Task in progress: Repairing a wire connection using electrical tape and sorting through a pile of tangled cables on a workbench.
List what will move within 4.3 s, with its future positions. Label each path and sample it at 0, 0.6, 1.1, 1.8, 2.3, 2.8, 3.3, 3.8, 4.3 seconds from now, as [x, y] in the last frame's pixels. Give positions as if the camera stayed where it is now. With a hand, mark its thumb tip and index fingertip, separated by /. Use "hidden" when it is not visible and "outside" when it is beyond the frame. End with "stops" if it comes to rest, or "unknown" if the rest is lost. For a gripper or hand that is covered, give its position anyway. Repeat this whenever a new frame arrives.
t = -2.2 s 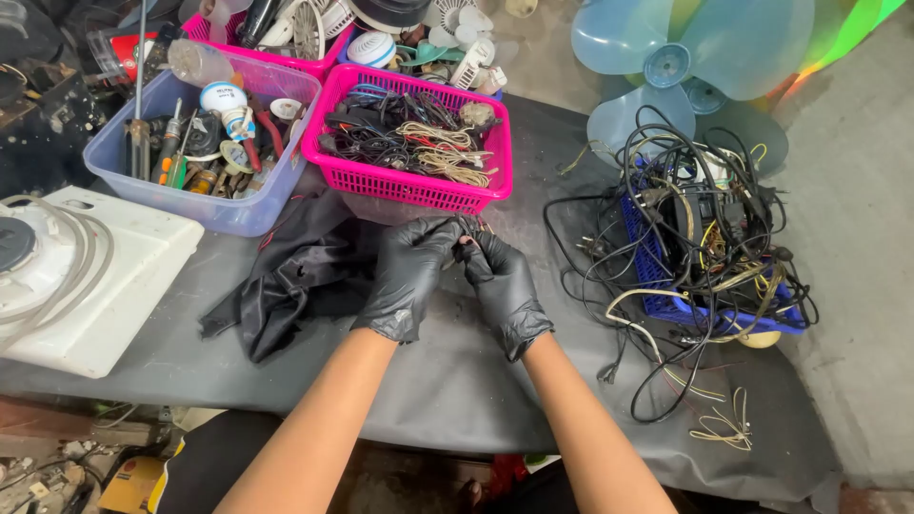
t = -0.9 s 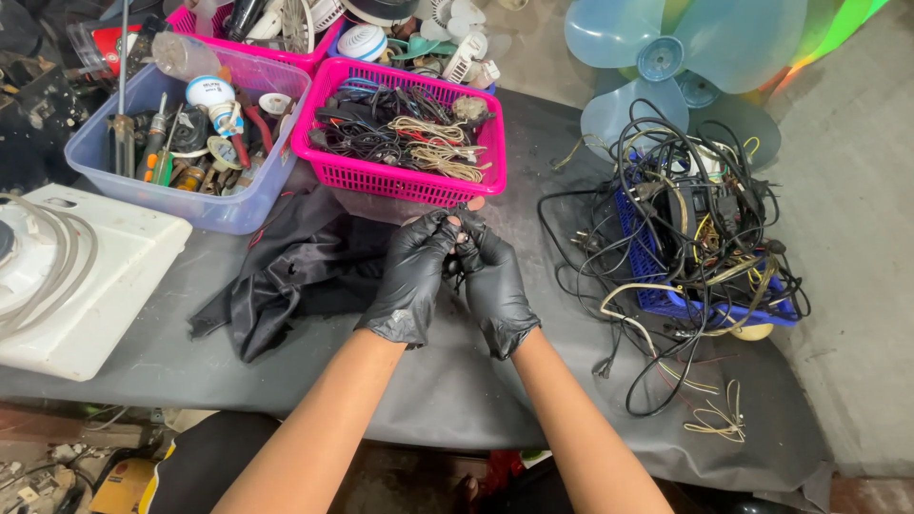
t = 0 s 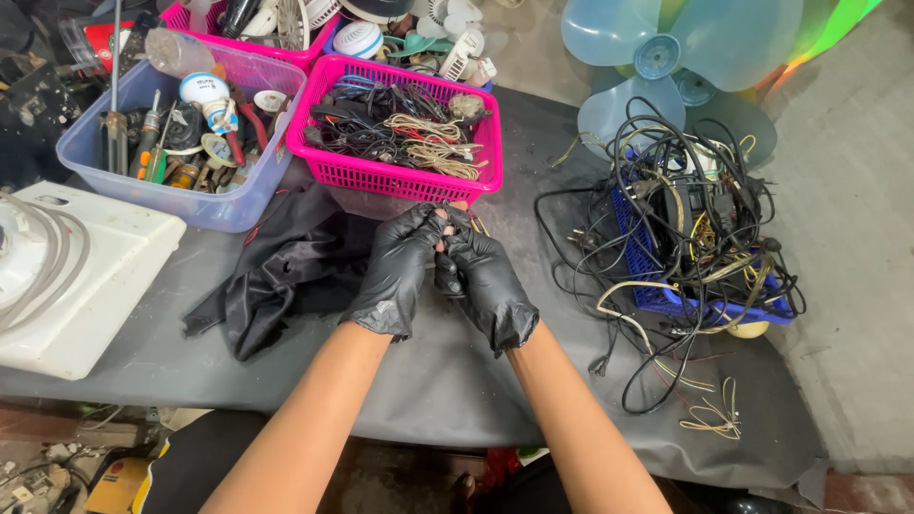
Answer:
small black wire bundle: [446, 243] [502, 244] [494, 248] [477, 233] [450, 233] [452, 255] [447, 251] [445, 254] [450, 248]
left hand: [451, 212]/[453, 218] [473, 282]/[473, 296] [461, 292]/[460, 295] [442, 245]/[444, 238] [450, 230]/[453, 229] [469, 249]/[472, 220] [436, 261]/[432, 241] [430, 250]/[434, 245] [426, 256]/[427, 244]
right hand: [440, 233]/[438, 251] [512, 203]/[504, 225] [506, 209]/[499, 230] [485, 213]/[470, 227] [453, 236]/[445, 239] [459, 269]/[459, 253] [461, 268]/[465, 260] [450, 251]/[452, 241] [451, 251]/[449, 256]

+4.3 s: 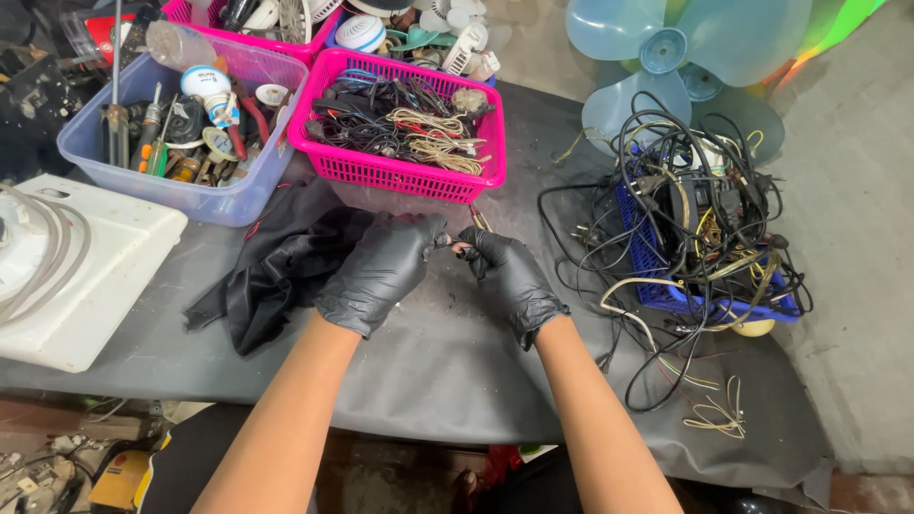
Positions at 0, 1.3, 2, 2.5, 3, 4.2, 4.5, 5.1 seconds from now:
white tape roll with red core: hidden hidden [391, 247] [414, 258] [434, 267] [434, 247] stops
small black wire bundle: [453, 243] [436, 250] [401, 232] [423, 197] [445, 212] [450, 231] stops
left hand: [429, 251]/[430, 238] [410, 264]/[403, 282] [381, 205]/[376, 220] [408, 209]/[403, 196] [442, 247]/[439, 214] [430, 231]/[424, 238] [424, 247]/[406, 208] [423, 237]/[414, 195]
right hand: [454, 245]/[452, 251] [436, 262]/[434, 268] [439, 258]/[432, 240] [440, 258]/[441, 260] [417, 265]/[417, 261] [411, 234]/[421, 229] stops

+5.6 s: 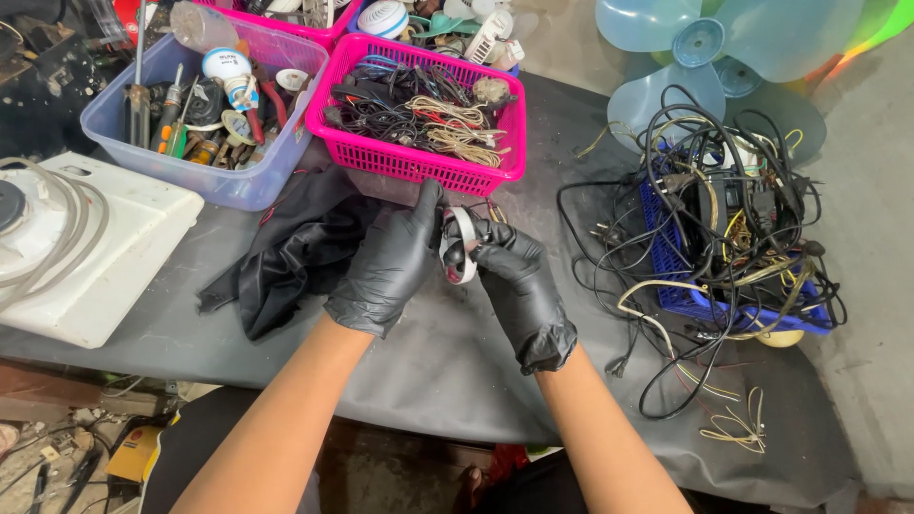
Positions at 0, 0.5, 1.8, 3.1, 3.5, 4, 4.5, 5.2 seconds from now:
white tape roll with red core: [458, 246] [510, 205] [474, 236] [460, 225] [459, 232] [451, 233] [440, 232] [437, 220]
small black wire bundle: [460, 243] [496, 258] [471, 259] [458, 196] [469, 208] stops
pale yellow utility knife: [497, 216] [497, 216] [497, 216] [497, 216] [497, 216] [497, 216] [509, 229] [522, 239]
left hand: [434, 232]/[437, 189] [457, 255]/[480, 208] [442, 226]/[447, 168] [459, 205]/[451, 175] [453, 231]/[451, 163] [445, 201]/[445, 200] [454, 197]/[445, 193] [449, 190]/[436, 171]
right hand: [455, 244]/[454, 236] [515, 230]/[510, 202] [471, 302]/[457, 264] [461, 261]/[464, 247] [455, 274]/[454, 256] [467, 262]/[469, 237] [502, 251]/[504, 241] [502, 220]/[492, 231]

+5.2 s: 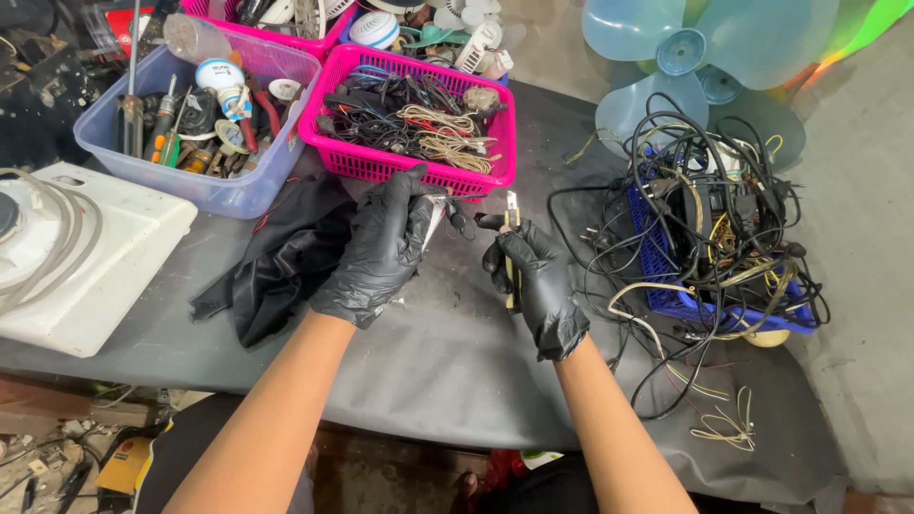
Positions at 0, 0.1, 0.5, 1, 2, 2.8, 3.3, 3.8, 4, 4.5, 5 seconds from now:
white tape roll with red core: [430, 226] [427, 232] [435, 235] [451, 264] [454, 274] [437, 269] stops
small black wire bundle: [456, 216] [456, 217] [462, 222] [476, 230] [475, 226] [467, 226] [465, 228] [463, 223] [458, 219] [459, 226] [463, 229]
pale yellow utility knife: [511, 243] [506, 247] [508, 231] [501, 234] [500, 231] [463, 248] stops
left hand: [441, 196]/[428, 177] [421, 208]/[420, 175] [453, 211]/[443, 203] [459, 223]/[456, 193] [460, 219]/[458, 202] [433, 217]/[438, 213] [435, 217]/[440, 214] [428, 211]/[434, 209] [432, 207]/[436, 203] [432, 213]/[437, 208] [445, 211]/[443, 200]
right hand: [493, 225]/[484, 236] [498, 219]/[483, 237] [453, 235]/[470, 225] [473, 238]/[482, 233] [463, 220]/[476, 224] [464, 265]/[468, 250] [456, 267]/[458, 244] [469, 263]/[476, 246] [464, 262]/[468, 237] [462, 263]/[464, 242] [470, 261]/[469, 240]

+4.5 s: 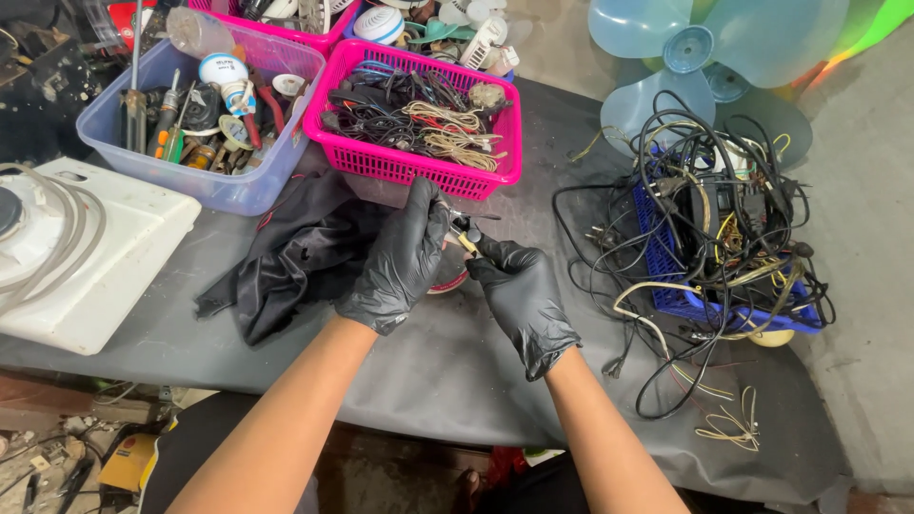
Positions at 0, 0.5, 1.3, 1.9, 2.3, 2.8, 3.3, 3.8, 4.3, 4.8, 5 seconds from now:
white tape roll with red core: [446, 264] [449, 262] [457, 259] [456, 262] [460, 266] [453, 264] [432, 268] [426, 265] stops
pale yellow utility knife: [467, 244] [471, 242] [478, 240] [534, 235] [512, 240] [508, 242] [498, 246] [498, 236] [464, 243] [457, 244] [457, 238]
left hand: [439, 211]/[443, 205] [452, 209]/[450, 198] [447, 216]/[447, 215] [448, 219]/[452, 218] [452, 228]/[454, 209] [462, 215]/[467, 207] [445, 220]/[452, 220] [437, 221]/[438, 213] [434, 205]/[427, 180] [431, 210]/[428, 187] [435, 209]/[433, 185]
right hand: [468, 261]/[470, 240] [476, 259]/[475, 238] [480, 258]/[482, 245] [486, 214]/[503, 211] [465, 233]/[474, 216] [478, 230]/[483, 217] [469, 239]/[474, 221] [451, 245]/[469, 213] [465, 266]/[461, 241] [456, 265]/[459, 240] [457, 255]/[465, 235]

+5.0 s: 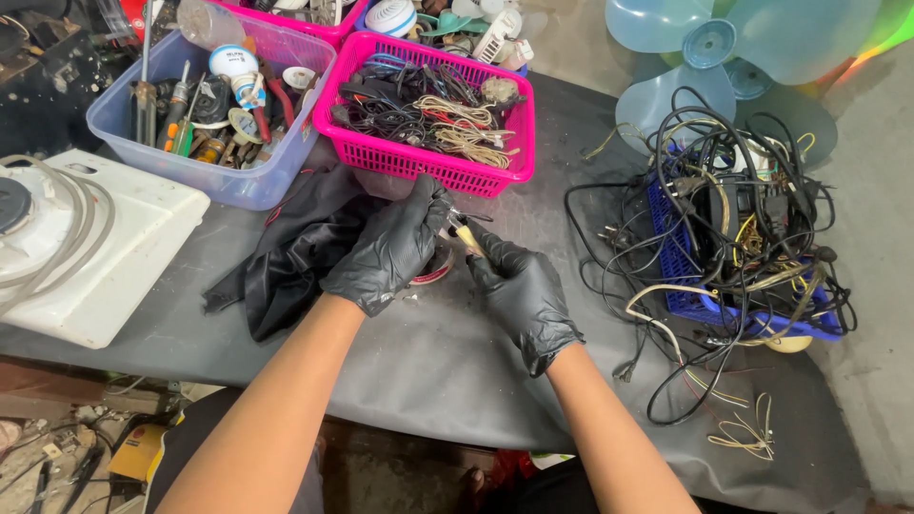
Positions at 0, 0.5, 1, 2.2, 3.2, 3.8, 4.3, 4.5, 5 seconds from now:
white tape roll with red core: [431, 258] [431, 259] [433, 260] [451, 265] [457, 271] [461, 274] [468, 262] [471, 258] [469, 269]
small black wire bundle: [458, 221] [460, 225] [460, 225] [467, 234] [483, 234] [484, 227] [492, 231] [495, 226] [504, 225]
pale yellow utility knife: [467, 238] [481, 242] [470, 235] [471, 243] [520, 249] hidden hidden hidden hidden
left hand: [445, 208]/[443, 184] [443, 208]/[443, 185] [441, 210]/[439, 189] [452, 221]/[441, 189] [463, 229]/[449, 188] [471, 231]/[465, 191] [476, 234]/[487, 229] [486, 247]/[490, 229] [489, 252]/[494, 209]
right hand: [467, 256]/[475, 235] [471, 250]/[470, 247] [470, 266]/[474, 243] [477, 275]/[482, 258] [499, 249]/[526, 209] [486, 236]/[492, 226] [496, 232]/[500, 221] [502, 230]/[509, 219] [510, 220]/[515, 211]

